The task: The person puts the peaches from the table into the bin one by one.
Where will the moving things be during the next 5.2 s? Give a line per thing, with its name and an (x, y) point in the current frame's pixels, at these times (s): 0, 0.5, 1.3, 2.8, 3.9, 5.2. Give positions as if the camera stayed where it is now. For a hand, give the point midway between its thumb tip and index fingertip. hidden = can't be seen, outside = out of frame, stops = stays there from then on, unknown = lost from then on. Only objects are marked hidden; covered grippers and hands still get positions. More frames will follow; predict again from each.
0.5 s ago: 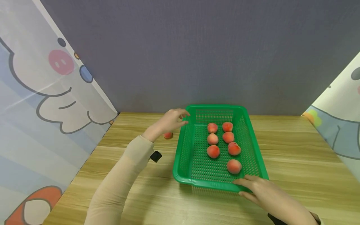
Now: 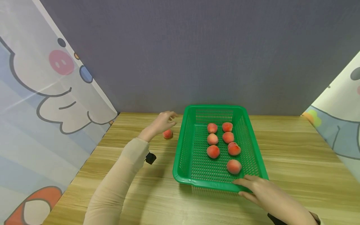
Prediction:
red peach: (168, 134) (168, 134) (168, 134) (169, 133) (171, 129) (177, 126)
left hand: (177, 120) (173, 125) (171, 129) (170, 134) (173, 131) (177, 129)

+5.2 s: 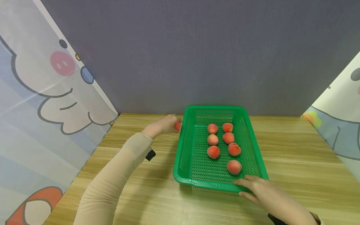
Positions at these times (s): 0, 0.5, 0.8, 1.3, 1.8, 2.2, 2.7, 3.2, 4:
red peach: (177, 126) (186, 127) (192, 129) (202, 136) (211, 144) (215, 152) (218, 160) (216, 166) (214, 169)
left hand: (177, 130) (187, 130) (194, 132) (205, 140) (213, 151) (216, 158) (221, 165) (220, 172) (220, 177)

